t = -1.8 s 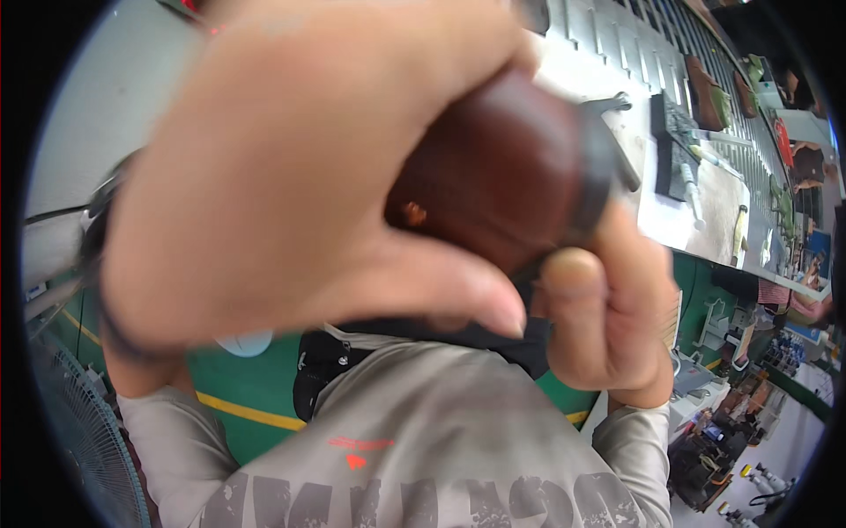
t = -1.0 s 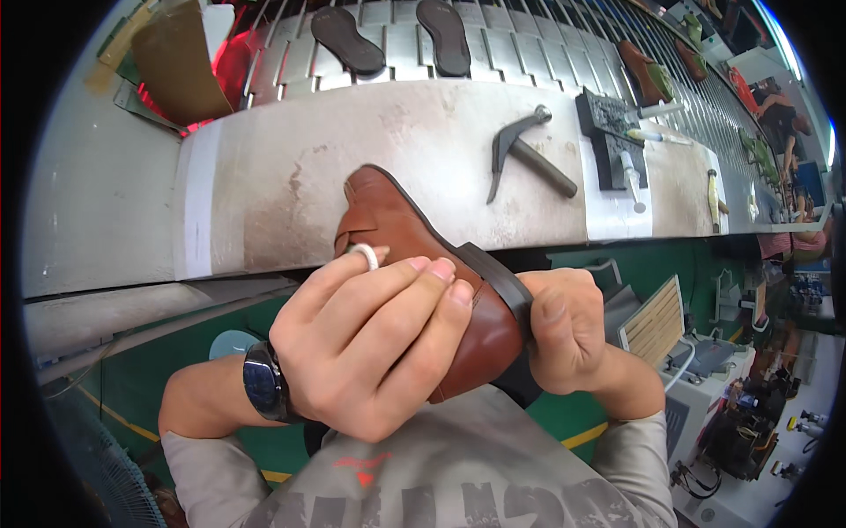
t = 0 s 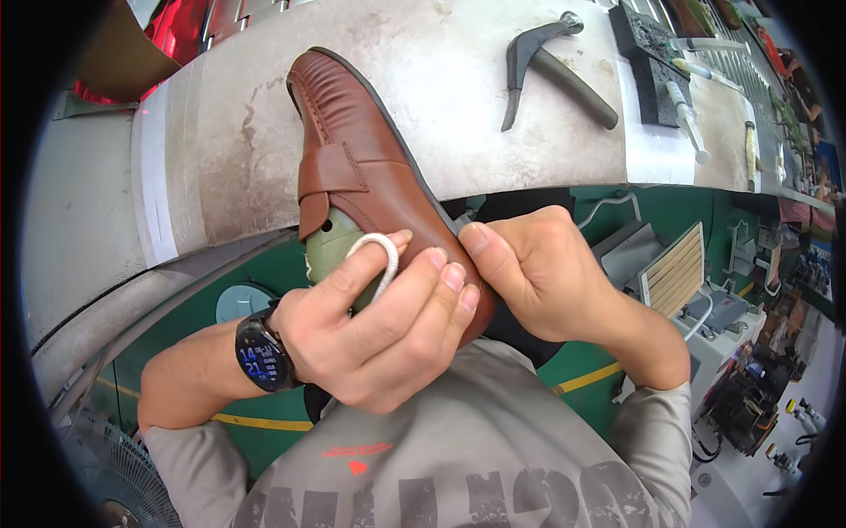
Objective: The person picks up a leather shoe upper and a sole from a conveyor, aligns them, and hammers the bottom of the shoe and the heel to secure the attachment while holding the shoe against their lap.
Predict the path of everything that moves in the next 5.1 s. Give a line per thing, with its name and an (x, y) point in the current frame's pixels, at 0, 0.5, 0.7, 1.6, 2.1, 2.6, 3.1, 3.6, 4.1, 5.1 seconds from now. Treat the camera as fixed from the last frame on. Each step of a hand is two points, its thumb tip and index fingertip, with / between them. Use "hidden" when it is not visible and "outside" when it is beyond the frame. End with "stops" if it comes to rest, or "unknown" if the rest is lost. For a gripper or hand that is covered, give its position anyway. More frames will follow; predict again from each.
brown leather loafer with sole: (377, 185) (370, 168) (375, 153) (406, 217) (398, 225) (447, 255) (444, 286) (415, 339) (435, 336) (453, 341)
left hand: (425, 294)/(455, 285) (432, 276)/(457, 274) (442, 278)/(465, 269) (419, 208)/(334, 68) (414, 210)/(383, 122) (305, 78)/(393, 101) (323, 96)/(399, 133) (421, 302)/(455, 244) (441, 301)/(465, 254) (471, 321)/(476, 258)
right hand: (462, 229)/(501, 278) (449, 183)/(488, 253) (456, 209)/(486, 226) (438, 283)/(465, 220) (436, 289)/(459, 226) (490, 396)/(428, 296) (473, 408)/(450, 319) (506, 296)/(492, 259) (515, 292)/(500, 289) (544, 286)/(528, 282)

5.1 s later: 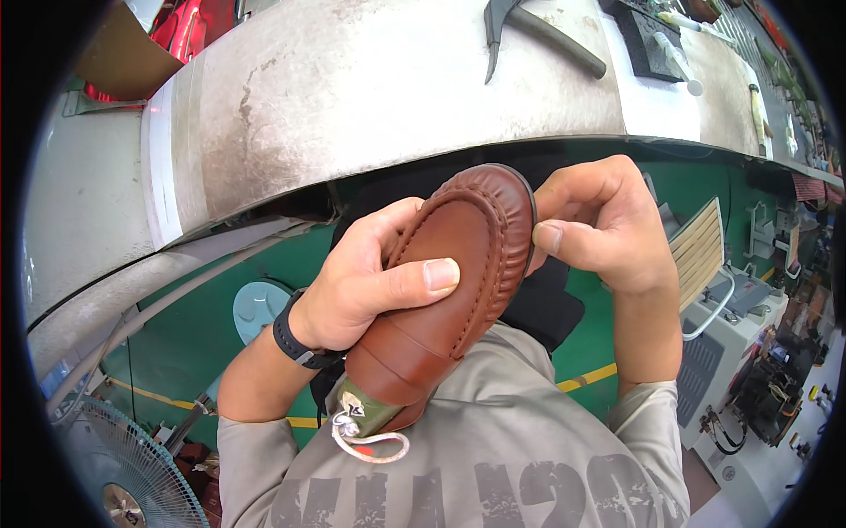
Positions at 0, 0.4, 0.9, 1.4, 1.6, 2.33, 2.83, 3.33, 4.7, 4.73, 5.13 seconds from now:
brown leather loafer with sole: (443, 297) (441, 294) (438, 293) (343, 167) (437, 30) outside stops
brown leather shoe upper on last: hidden hidden hidden hidden outside outside outside hidden (351, 353) (348, 358) (318, 359)
dark rubber sole: outside outside outside outside outside outside outside outside (367, 6) stops
cobbler's hammer: (531, 25) (531, 25) (531, 25) (531, 25) (531, 25) (531, 25) (531, 25) (531, 25) (505, 34) (506, 39) (719, 297)
left hand: (452, 262)/(470, 215) (448, 268)/(470, 218) (445, 268)/(470, 222) (289, 77)/(359, 77) outside outside outside outside (250, 174)/(343, 211) (257, 174)/(346, 212) (296, 129)/(384, 194)
right hand: (538, 228)/(522, 229) (540, 234)/(521, 232) (537, 228)/(522, 232) (453, 314)/(461, 153) (482, 170)/(517, 53) outside outside (387, 44)/outside (502, 58)/(529, 45) (508, 62)/(535, 55) (711, 351)/(673, 311)

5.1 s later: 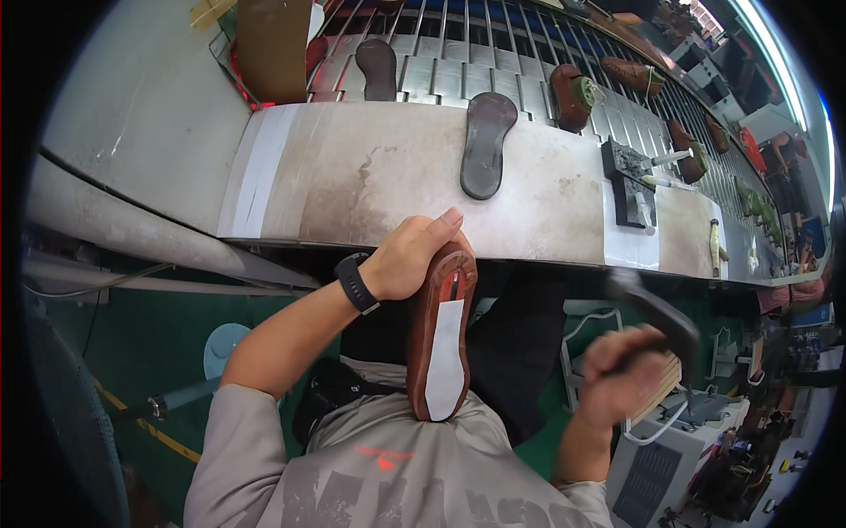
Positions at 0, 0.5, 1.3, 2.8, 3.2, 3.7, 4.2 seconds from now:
brown leather shoe upper on last: (442, 337) (440, 359) (453, 355) (446, 338) (439, 342) (399, 250) (349, 152)
cobbler's hammer: (654, 330) (704, 408) (720, 426) (596, 344) (519, 345) (589, 195) (589, 195)
left hand: (455, 208)/(470, 268) (467, 232)/(474, 283) (490, 249)/(476, 292) (471, 235)/(477, 285) (479, 264)/(473, 286) (278, 142)/(311, 155) (303, 167)/(298, 151)
right hand: (654, 355)/(630, 341) (655, 406)/(611, 390) (688, 455)/(651, 425) (568, 393)/(560, 387) (511, 350)/(496, 363) (519, 200)/(539, 176) (470, 179)/(498, 150)

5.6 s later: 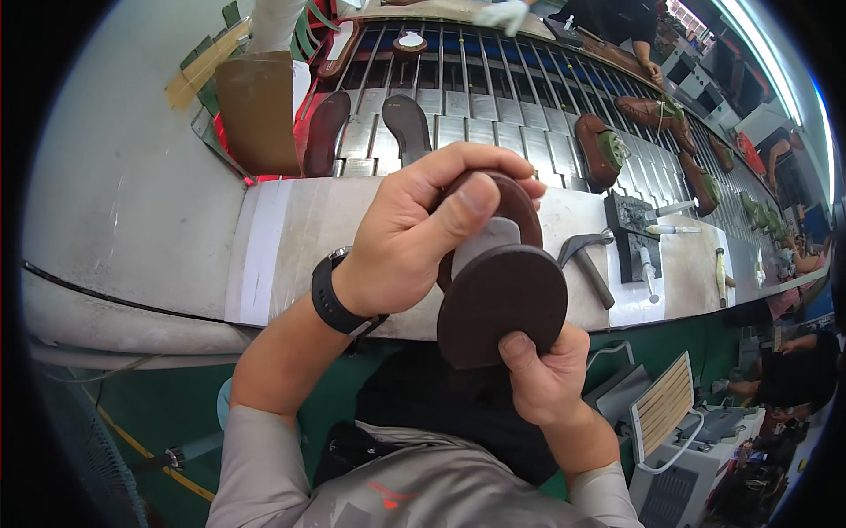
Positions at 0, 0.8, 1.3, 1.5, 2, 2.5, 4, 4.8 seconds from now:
brown leather shoe upper on last: (489, 224) (526, 241) (531, 254) (532, 258) (509, 235) (533, 229) (544, 234) (570, 250)
dark rubber sole: (502, 306) (523, 296) (527, 308) (528, 313) (535, 309) (570, 255) (569, 268) (585, 278)
left hand: (497, 187)/(520, 161) (537, 379)/(564, 230) (544, 317)/(568, 247) (536, 294)/(568, 253) (557, 245)/(552, 232) (549, 261)/(563, 186) (558, 276)/(572, 204) (574, 294)/(568, 222)
right hand: (503, 334)/(486, 309) (519, 334)/(501, 323) (522, 351)/(501, 323) (520, 346)/(503, 319) (510, 339)/(498, 315) (547, 308)/(530, 287) (553, 304)/(542, 277) (546, 337)/(544, 303)

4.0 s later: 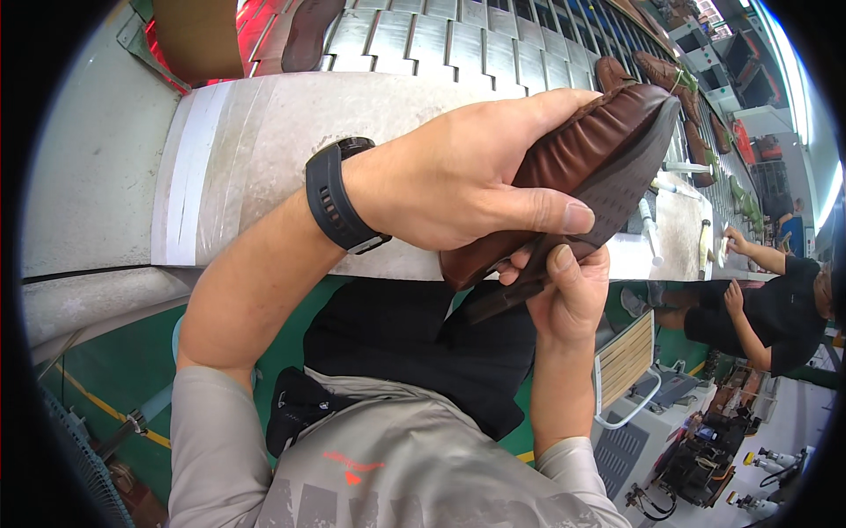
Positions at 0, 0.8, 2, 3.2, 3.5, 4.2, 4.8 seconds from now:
brown leather shoe upper on last: (568, 161) (607, 189) (597, 251) (339, 269) (346, 288) (415, 213) (423, 213)
dark rubber sole: (595, 211) (619, 231) (642, 279) (324, 319) (331, 336) (381, 257) (390, 256)
left hand: (586, 221)/(606, 131) (608, 251)/(605, 152) (640, 327)/(626, 218) (151, 310)/(234, 259) (167, 335)/(240, 283) (344, 261)/(338, 235) (372, 255)/(357, 251)
right hand: (560, 252)/(545, 214) (549, 294)/(547, 248) (515, 313)/(530, 260) (380, 316)/(399, 298) (383, 333)/(425, 332) (416, 260)/(439, 259) (417, 251)/(432, 251)

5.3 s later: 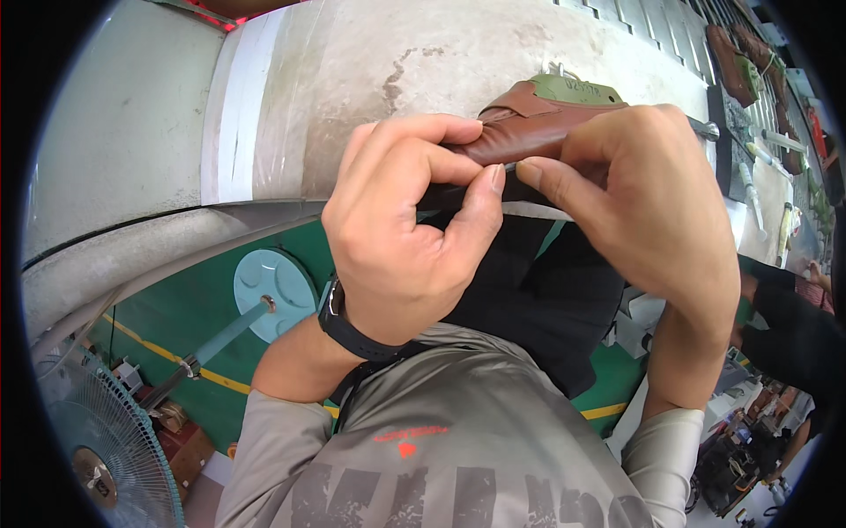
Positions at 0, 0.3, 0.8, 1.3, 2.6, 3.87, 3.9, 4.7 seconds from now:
brown leather shoe upper on last: (531, 129) (499, 142) (485, 145) (483, 145) (508, 133) (645, 31) (664, 31) (678, 83)
dark rubber sole: (513, 182) (482, 188) (478, 188) (480, 187) (495, 176) (732, 170) (727, 174) (708, 155)
left hand: (481, 175)/(468, 168) (427, 214)/(415, 145) (406, 218)/(402, 151) (404, 208)/(407, 155) (473, 186)/(444, 151) unknown
right hand: (550, 173)/(590, 177) (541, 179)/(592, 173) (509, 187)/(554, 109) (529, 178)/(562, 112) (527, 181)/(551, 109) (621, 214)/(748, 81) (604, 210)/(746, 82) (562, 194)/(716, 70)

